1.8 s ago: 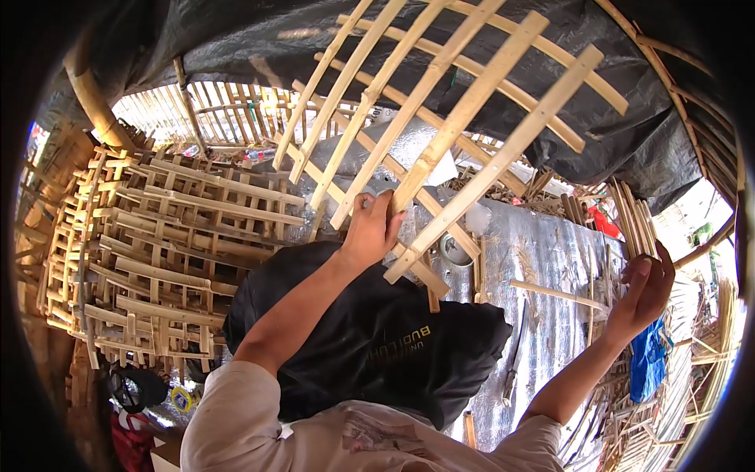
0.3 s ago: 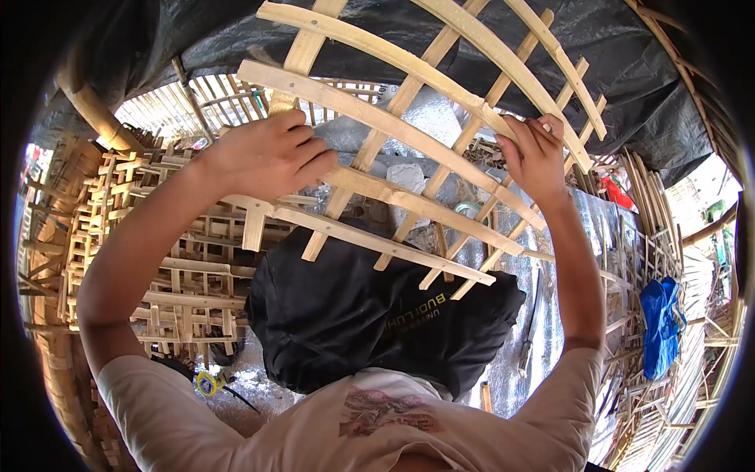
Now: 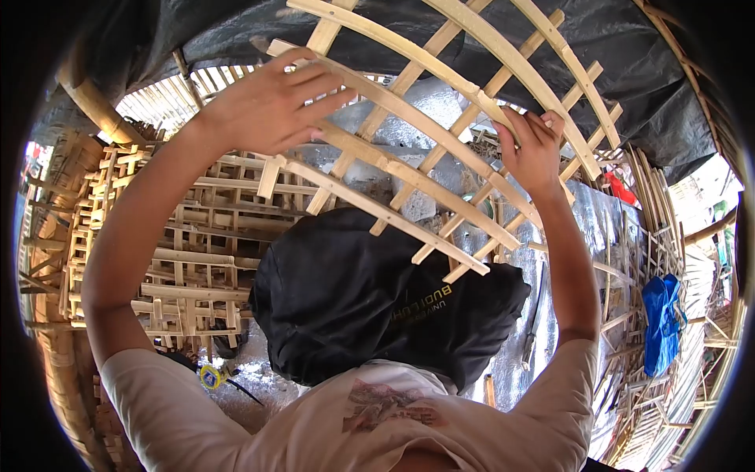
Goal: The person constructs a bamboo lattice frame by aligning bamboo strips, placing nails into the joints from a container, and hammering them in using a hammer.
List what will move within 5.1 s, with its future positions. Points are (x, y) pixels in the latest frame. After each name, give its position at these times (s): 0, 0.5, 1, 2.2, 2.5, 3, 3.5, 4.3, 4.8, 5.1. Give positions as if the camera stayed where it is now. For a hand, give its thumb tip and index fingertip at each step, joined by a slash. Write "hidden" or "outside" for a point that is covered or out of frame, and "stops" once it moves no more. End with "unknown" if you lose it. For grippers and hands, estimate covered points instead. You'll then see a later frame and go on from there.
bamboo lattice frame: (446, 127) (419, 118) (410, 119) (360, 190) (353, 188) (350, 194) (348, 196) (359, 194) (368, 188) (362, 204)
left hand: (313, 132)/(352, 93) (361, 249)/(357, 245) (348, 206)/(334, 194) (296, 204)/(294, 209) (284, 201)/(282, 204) (306, 191)/(299, 181) (395, 179)/(383, 174) (384, 188)/(366, 179) (374, 190)/(363, 171) (371, 208)/(362, 190)
right hand: (498, 122)/(503, 112) (482, 102)/(487, 93) (470, 89)/(477, 80) (390, 180)/(394, 187) (376, 185)/(381, 194) (363, 190)/(381, 183) (431, 197)/(444, 186) (444, 230)/(455, 221) (423, 271)/(445, 242) (408, 300)/(425, 269)

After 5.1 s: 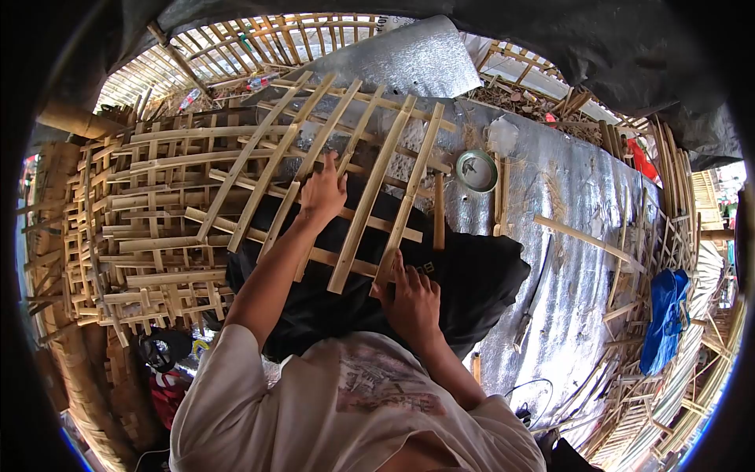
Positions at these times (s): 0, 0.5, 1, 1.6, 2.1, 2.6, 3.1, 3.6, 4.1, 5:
bamboo lattice frame: (328, 175) (325, 174) (326, 151) (328, 159) (325, 162) (330, 144) (329, 143) (325, 145) (326, 150) (322, 151)
left hand: (342, 175)/(332, 155) (346, 178)/(338, 161) (338, 158)/(328, 142) (342, 167)/(331, 152) (341, 168)/(331, 154) (340, 149)/(332, 134) (337, 146)/(333, 132) (336, 144)/(331, 129) (379, 152)/(358, 129) (414, 144)/(403, 120)
right hand: (378, 287)/(399, 252) (436, 195)/(449, 182) (432, 147)/(440, 138) (424, 156)/(430, 142) (428, 155)/(430, 147) (432, 136)/(436, 128) (428, 141)/(432, 133) (406, 148)/(416, 129) stops

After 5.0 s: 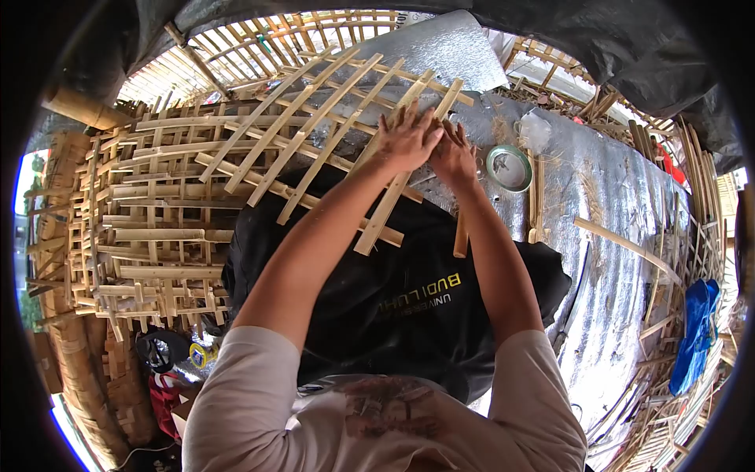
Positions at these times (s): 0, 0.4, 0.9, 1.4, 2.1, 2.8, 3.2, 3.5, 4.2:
bamboo lattice frame: (334, 139) (345, 134) (346, 131) (338, 114) (369, 99) (371, 98) (370, 95) (360, 89) (362, 92)
left hand: (438, 130)/(425, 105) (337, 103)/(314, 98) (335, 96)/(314, 97) (344, 77)/(331, 75) (361, 70)/(347, 66) (366, 69)/(354, 65) (362, 67)/(356, 60) (415, 119)/(410, 94) (411, 131)/(405, 107)
right hand: (431, 139)/(438, 120) (429, 139)/(440, 120) (431, 136)/(442, 117) (431, 141)/(444, 122) (429, 148)/(436, 125) (434, 155)/(429, 128) (431, 153)/(427, 127) (422, 155)/(426, 128) (423, 159)/(432, 126)

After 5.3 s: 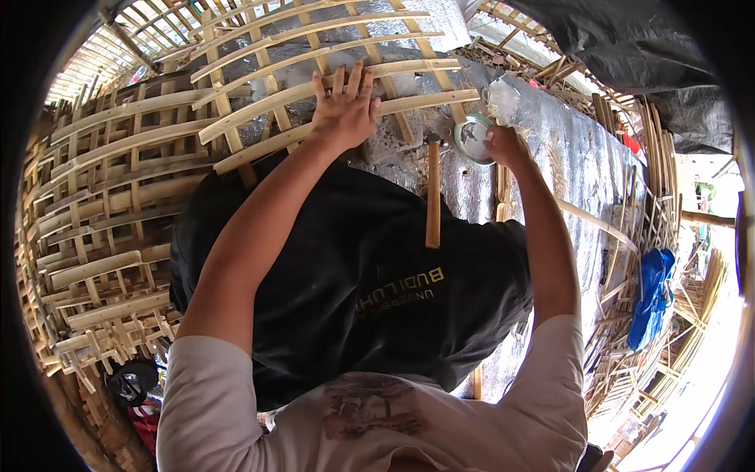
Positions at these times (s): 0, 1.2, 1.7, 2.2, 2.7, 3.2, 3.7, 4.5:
small metal nail: hidden hidden hidden hidden (495, 130) (494, 121) (492, 91) (402, 96)
right hand: (484, 139)/(489, 134) (482, 140)/(477, 134) (490, 138)/(487, 134) (488, 138)/(493, 138) (491, 133)/(495, 127) (497, 123)/(495, 119) (493, 94)/(492, 88) (403, 96)/(406, 92)

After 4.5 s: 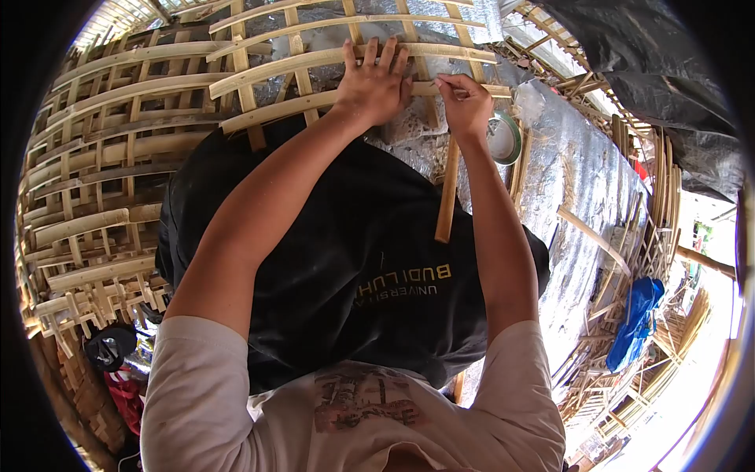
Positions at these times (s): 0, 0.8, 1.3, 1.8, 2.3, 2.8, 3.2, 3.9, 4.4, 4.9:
left hand: (406, 79)/(401, 46) (405, 79)/(401, 46) (406, 78)/(402, 46) (416, 77)/(423, 45) (411, 74)/(409, 44) unknown

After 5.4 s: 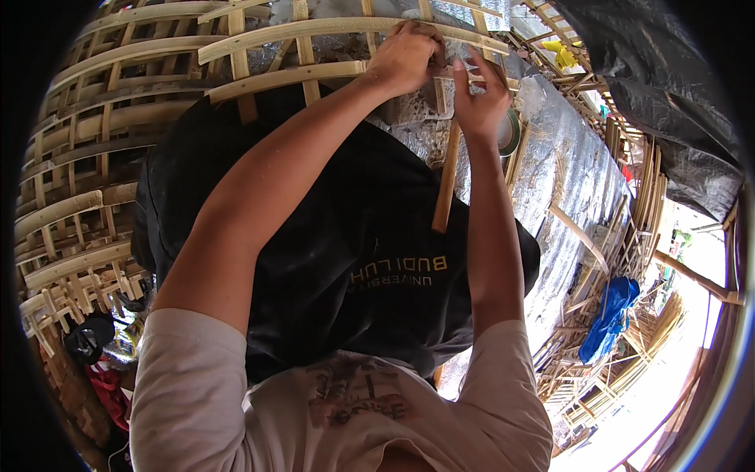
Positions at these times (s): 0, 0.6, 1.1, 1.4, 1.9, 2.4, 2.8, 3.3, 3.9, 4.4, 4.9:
wooden-handled hammer: (448, 169) (448, 167) (504, 178) (546, 139) (514, 100) (505, 102) (491, 105) (506, 102) stops
right hand: (459, 61)/(467, 53) (436, 158)/(455, 154) (495, 168)/(497, 163) (538, 164)/(544, 149) (515, 121)/(518, 112) (501, 124)/(507, 114) (494, 127)/(500, 117) (495, 126)/(504, 111) (492, 126)/(500, 116) (491, 128)/(499, 124) (497, 124)/(502, 122)

